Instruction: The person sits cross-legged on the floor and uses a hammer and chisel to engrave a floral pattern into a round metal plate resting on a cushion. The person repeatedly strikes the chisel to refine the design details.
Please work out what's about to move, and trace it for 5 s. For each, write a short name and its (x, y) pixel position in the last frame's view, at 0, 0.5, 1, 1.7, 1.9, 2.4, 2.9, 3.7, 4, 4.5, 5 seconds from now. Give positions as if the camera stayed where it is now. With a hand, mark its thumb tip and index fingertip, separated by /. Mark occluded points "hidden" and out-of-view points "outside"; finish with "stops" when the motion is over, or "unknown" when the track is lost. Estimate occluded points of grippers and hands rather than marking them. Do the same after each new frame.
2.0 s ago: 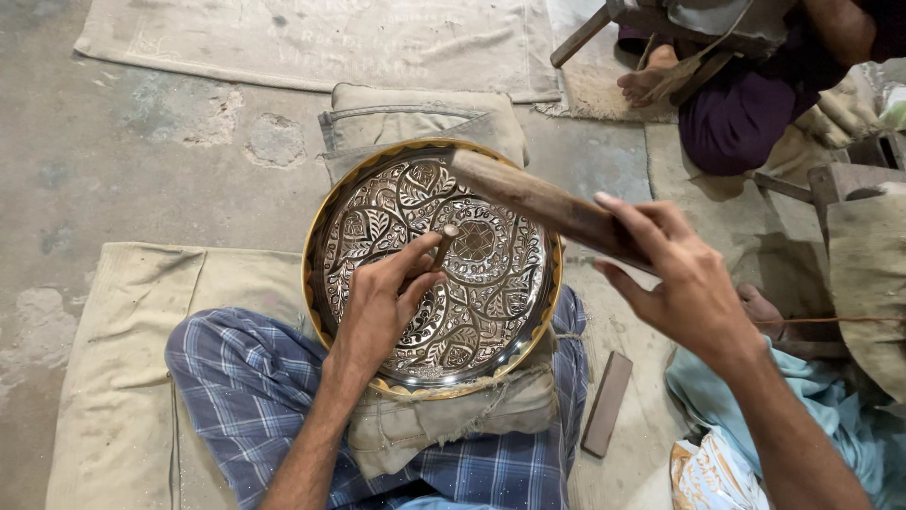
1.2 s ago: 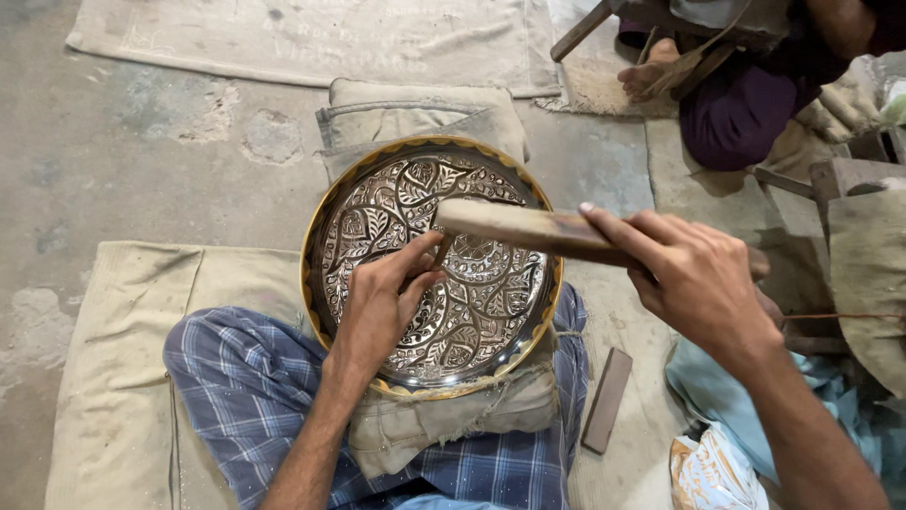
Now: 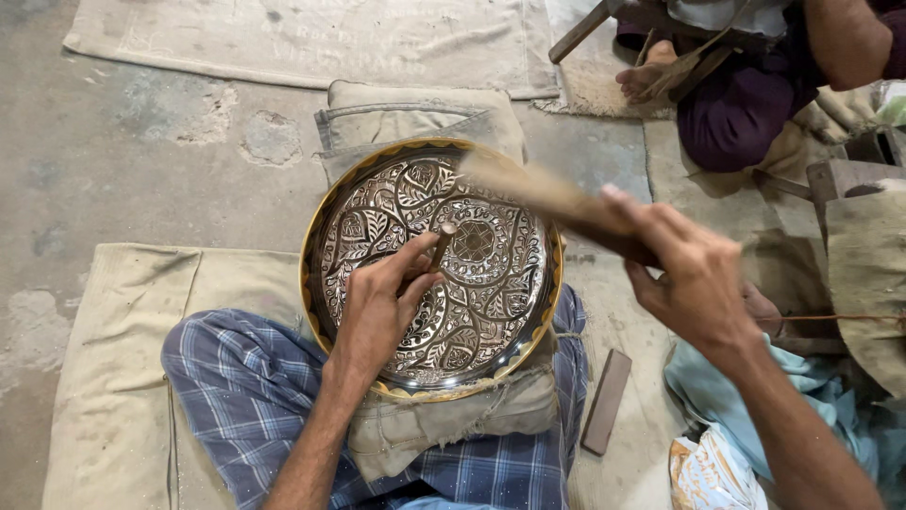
wooden mallet stick: (583, 213) (584, 233) (581, 236) (578, 241) (623, 197) (636, 198) (598, 209) (601, 205) (626, 180) (605, 198) (581, 212)
right hand: (630, 248)/(614, 189) (617, 251)/(599, 203) (620, 260)/(588, 209) (619, 269)/(586, 216) (606, 250)/(625, 187) (610, 239)/(630, 191) (627, 241)/(613, 187) (618, 240)/(613, 183) (607, 234)/(625, 180) (610, 229)/(608, 174) (614, 232)/(596, 183)

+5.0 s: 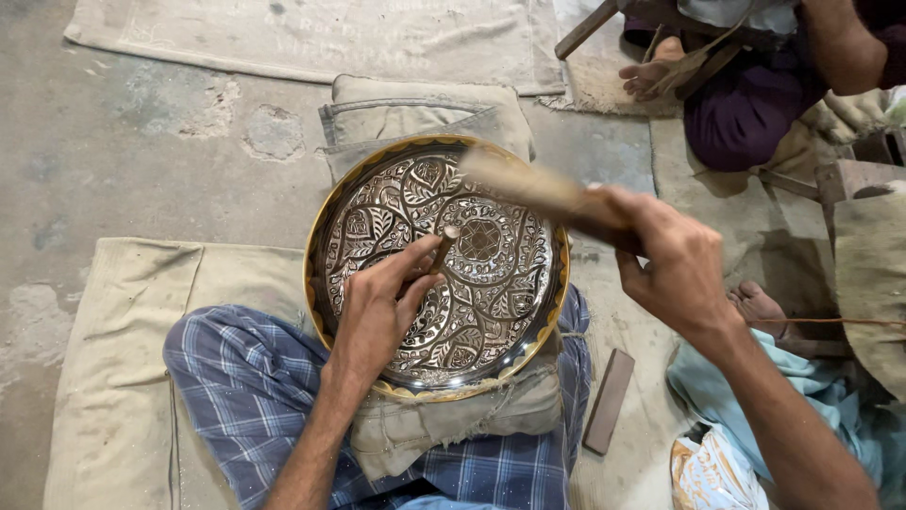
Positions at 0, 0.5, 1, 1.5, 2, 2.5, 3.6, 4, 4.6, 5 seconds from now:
wooden mallet stick: (587, 213) (572, 218) (574, 216) (576, 220) (576, 218) (583, 220) (573, 224) (584, 210) (574, 239) (579, 217)
right hand: (620, 233)/(603, 183) (608, 231)/(586, 191) (609, 231)/(583, 188) (608, 232)/(584, 195) (620, 235)/(592, 192) (621, 234)/(600, 195) (611, 267)/(596, 217) (611, 256)/(601, 182) (609, 272)/(578, 219) (619, 272)/(601, 202)

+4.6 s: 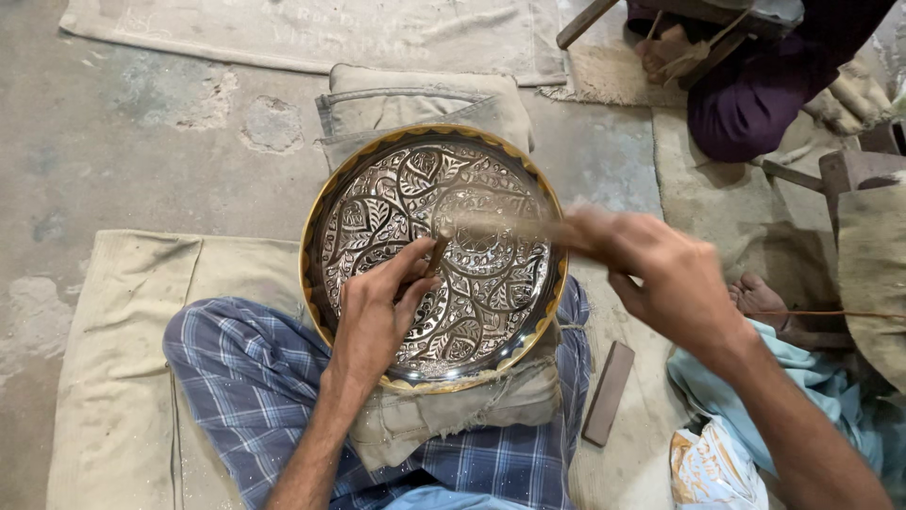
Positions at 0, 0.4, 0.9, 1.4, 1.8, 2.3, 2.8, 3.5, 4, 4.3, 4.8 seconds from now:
wooden mallet stick: (573, 235) (578, 213) (574, 233) (583, 227) (579, 205) (576, 208) (581, 203) (579, 233) (576, 213) (588, 199) (581, 214)
right hand: (608, 268)/(577, 214) (618, 268)/(601, 198) (605, 275)/(580, 218) (629, 272)/(605, 198) (617, 261)/(598, 193) (607, 258)/(583, 186) (613, 257)/(594, 185) (629, 262)/(596, 201) (616, 248)/(599, 190) (610, 260)/(606, 182) (610, 268)/(597, 197)

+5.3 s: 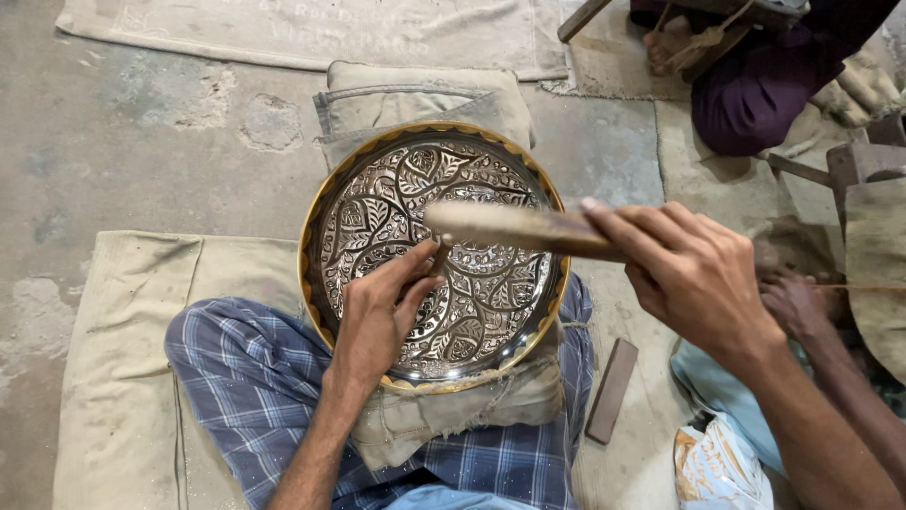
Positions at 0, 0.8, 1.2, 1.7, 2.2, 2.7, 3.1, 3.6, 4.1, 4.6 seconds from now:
wooden mallet stick: (578, 235) (594, 258) (582, 242) (601, 210) (583, 212) (593, 214) (574, 237) (582, 224) (599, 209) (605, 213)
small metal chisel: (439, 259) (408, 254) (431, 244) (436, 248) (434, 244) (435, 246) (436, 248) (436, 246) stops
left hand: (436, 279)/(436, 239) (419, 261)/(417, 227) (432, 272)/(431, 223) (433, 272)/(435, 227) (433, 273)/(431, 226) (430, 271)/(432, 226) (434, 274)/(434, 228) (432, 273)/(431, 226) stops
right hand: (617, 254)/(588, 211) (626, 279)/(594, 231) (628, 284)/(600, 217) (623, 266)/(621, 188) (609, 266)/(600, 191) (631, 257)/(622, 189) (616, 267)/(591, 215) (621, 261)/(601, 213) (617, 270)/(616, 197) (616, 269)/(611, 203)

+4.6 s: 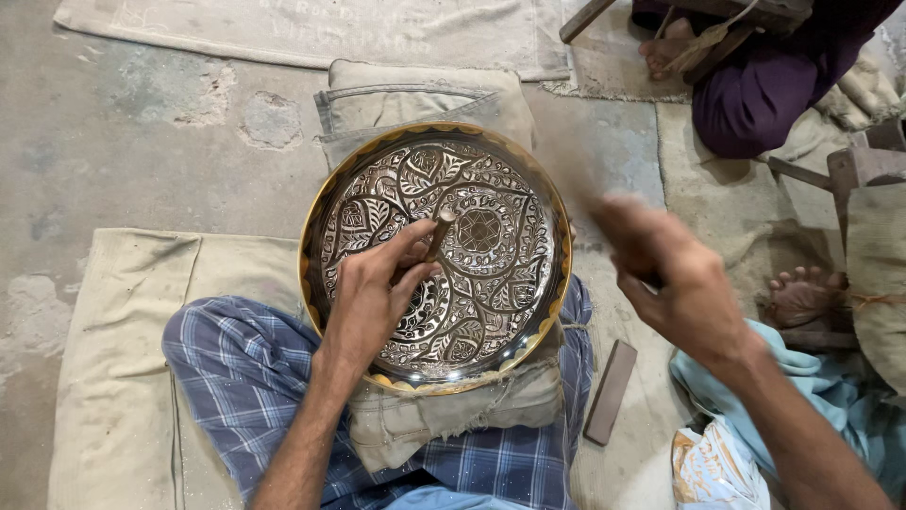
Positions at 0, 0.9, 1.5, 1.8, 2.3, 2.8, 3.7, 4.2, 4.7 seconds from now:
wooden mallet stick: (609, 213) (615, 204) (582, 235) (586, 232) (584, 234) (588, 226) (581, 231) (625, 197) (623, 209)
right hand: (618, 269)/(615, 203) (630, 256)/(638, 184) (627, 267)/(603, 213) (627, 263)/(609, 208) (625, 265)/(603, 215) (627, 267)/(612, 220) (628, 267)/(601, 212) (629, 250)/(645, 180) (617, 253)/(639, 190)

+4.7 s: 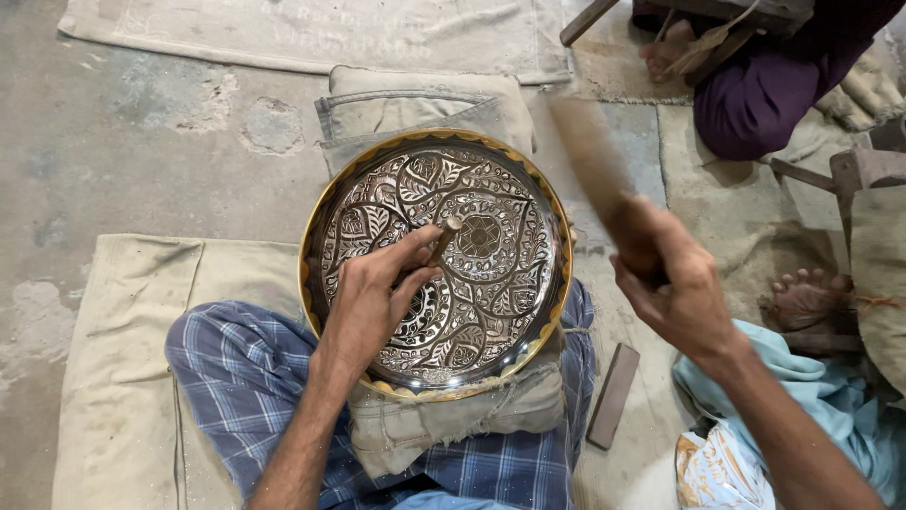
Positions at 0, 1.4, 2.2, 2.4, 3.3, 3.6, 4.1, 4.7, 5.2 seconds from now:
wooden mallet stick: (620, 213) (573, 241) (592, 225) (618, 211) (586, 251) (586, 278) (674, 322) (580, 246) (573, 249)
small metal chisel: (440, 246) (438, 248) (438, 250) (436, 248) (439, 254) (432, 264) (438, 283) (443, 285) (437, 280)
left hand: (434, 274)/(436, 225) (432, 275)/(435, 227) (431, 274)/(435, 227) (431, 276)/(433, 228) (429, 277)/(439, 233) (425, 277)/(439, 243) (443, 307)/(440, 256) (439, 310)/(438, 263) (438, 305)/(435, 262)
right hand: (615, 257)/(635, 194) (619, 277)/(598, 225) (622, 276)/(615, 220) (617, 259)/(639, 200) (604, 299)/(609, 234) (614, 305)/(597, 253) (542, 384)/(554, 368) (598, 298)/(604, 233) (598, 287)/(580, 227)

